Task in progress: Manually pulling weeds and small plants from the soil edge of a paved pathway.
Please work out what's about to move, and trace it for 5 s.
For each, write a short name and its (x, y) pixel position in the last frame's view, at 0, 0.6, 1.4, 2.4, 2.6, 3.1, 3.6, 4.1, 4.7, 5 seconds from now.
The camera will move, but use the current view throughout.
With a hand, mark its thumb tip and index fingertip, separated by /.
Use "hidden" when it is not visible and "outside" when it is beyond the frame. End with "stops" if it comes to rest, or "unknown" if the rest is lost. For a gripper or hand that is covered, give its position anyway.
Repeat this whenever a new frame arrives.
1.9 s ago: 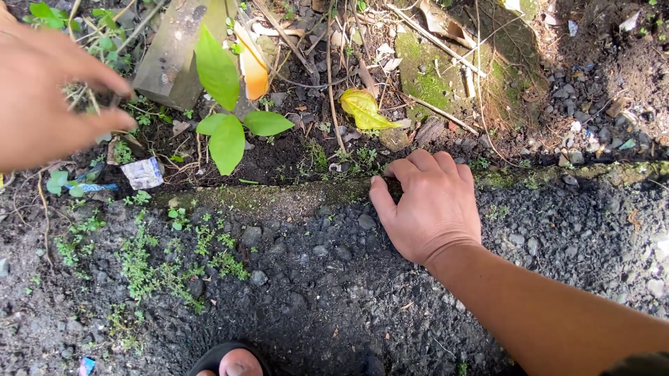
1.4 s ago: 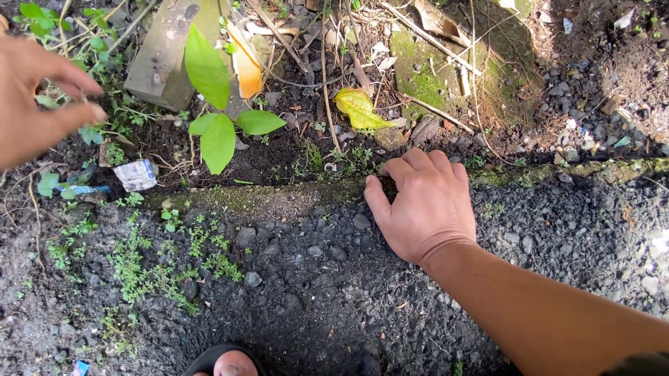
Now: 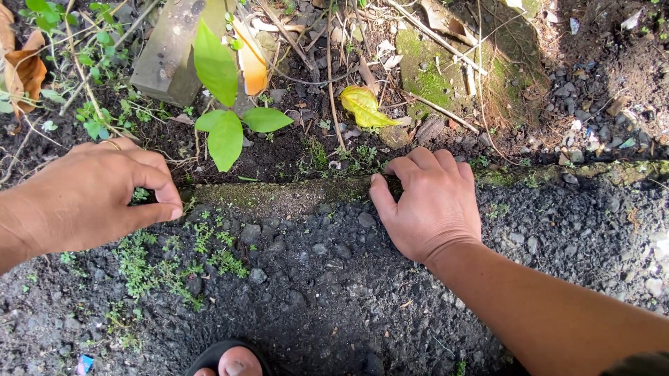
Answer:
small green weed tuft: (227, 263) (227, 263) (227, 263) (230, 275) (245, 262) (211, 225) stops
left hand: (177, 219)/(167, 212) (189, 215)/(182, 205) (221, 249)/(224, 238) (239, 291)/(262, 267) (231, 289)/(247, 278) (214, 262)/(233, 247) (201, 222)/(198, 217) (249, 261)/(257, 251) (240, 236)/(246, 224) (238, 239)/(248, 226)

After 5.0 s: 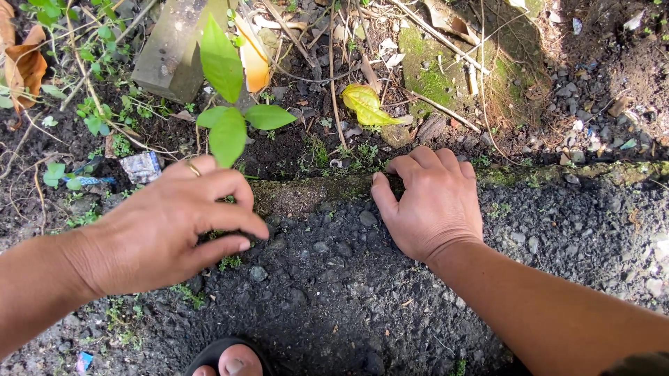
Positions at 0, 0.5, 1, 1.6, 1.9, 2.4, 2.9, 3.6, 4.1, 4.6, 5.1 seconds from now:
left hand: (240, 236)/(250, 223) (232, 242)/(239, 237) (209, 239)/(205, 234) (226, 268)/(222, 258) (210, 228)/(206, 221) (217, 243)/(215, 232) (227, 268)/(224, 253) (191, 221)/(189, 213) (208, 203)/(198, 195) (198, 205)/(195, 202) (210, 295)/(215, 251)

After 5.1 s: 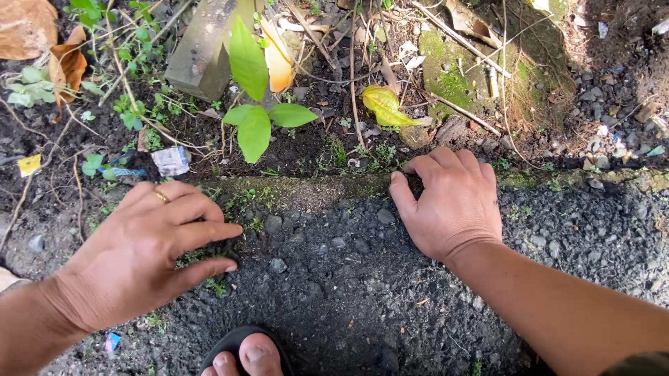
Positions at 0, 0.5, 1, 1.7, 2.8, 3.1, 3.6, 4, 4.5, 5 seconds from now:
sprawling green weed clump: (195, 262) (195, 262) (204, 263) (189, 258) (182, 219) (182, 214) (208, 210) (214, 206) (197, 188) (197, 188)
left hand: (231, 279)/(236, 237) (188, 258)/(198, 246) (194, 291)/(203, 274) (172, 261)/(178, 245) (186, 220)/(169, 198) (180, 221)/(174, 211) (177, 230)/(175, 220) (194, 241)/(203, 218) (172, 198)/(167, 184) (184, 247)/(184, 236)

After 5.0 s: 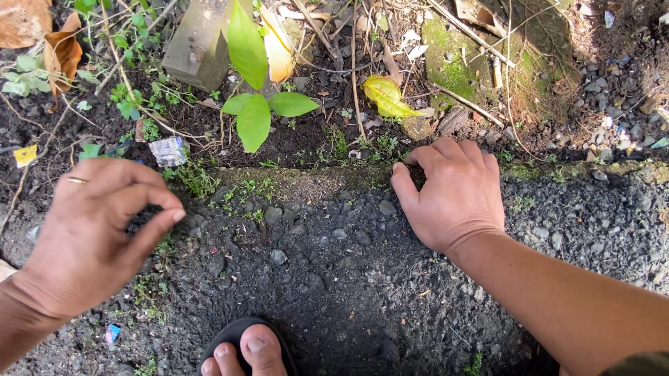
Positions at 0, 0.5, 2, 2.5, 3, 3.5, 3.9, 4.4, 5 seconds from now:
sprawling green weed clump: (195, 179) (195, 179) (195, 179) (195, 179) (195, 179) (195, 179) (195, 179) (187, 124) (223, 137)
left hand: (185, 240)/(184, 229) (175, 225)/(174, 214) (222, 180)/(211, 175) (224, 202)/(238, 195) (224, 223)/(221, 213) (152, 187)/(152, 175) (134, 168)/(129, 168) (173, 142)/(174, 141) (186, 182)/(191, 173)

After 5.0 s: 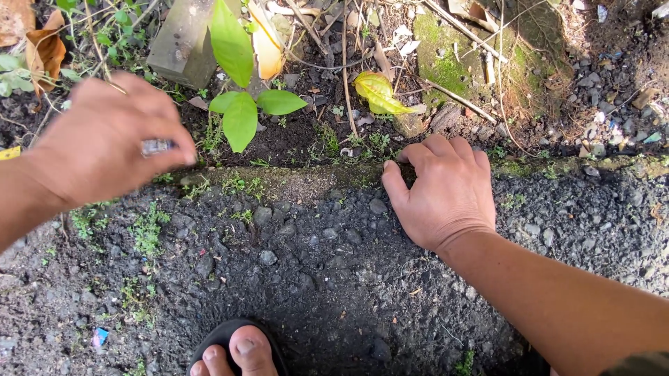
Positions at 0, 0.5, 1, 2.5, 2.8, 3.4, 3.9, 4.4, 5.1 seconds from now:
bushy light green weed: (148, 230) (148, 230) (148, 230) (149, 155) stops
sparse yellow-green weed: (136, 297) (136, 297) (136, 297) (136, 297) (136, 297) (136, 297) (136, 297) (151, 308) (136, 289)
left hand: (177, 179)/(181, 170) (157, 184)/(167, 171) (95, 113)/(91, 106) (143, 245)/(145, 200) (126, 242)/(127, 228) (130, 260)/(119, 238) (126, 296)/(119, 280) (146, 318)/(148, 308) (134, 301)/(132, 290)

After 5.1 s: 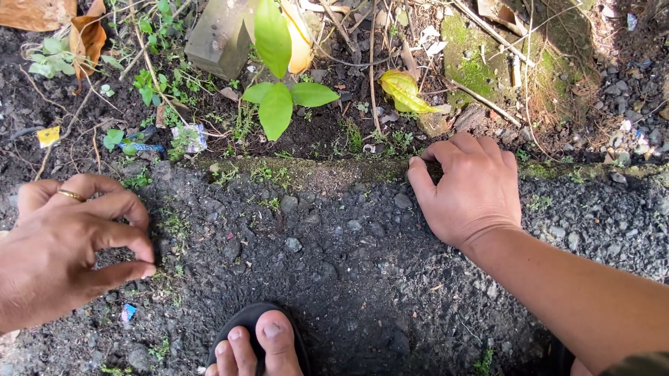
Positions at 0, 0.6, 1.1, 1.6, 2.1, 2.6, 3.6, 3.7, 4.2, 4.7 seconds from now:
sparse yellow-green weed: (159, 269) (160, 218) (177, 224) (181, 224) hidden hidden hidden hidden hidden hidden
leafy green weed sprig: (121, 199) (121, 199) (121, 199) (121, 199) (121, 199) (121, 199) (94, 172) (94, 149) hidden hidden
left hand: (157, 281)/(156, 270) (148, 241)/(149, 229) (93, 182)/(93, 175) (175, 232)/(175, 209) (166, 208)/(179, 176) unknown

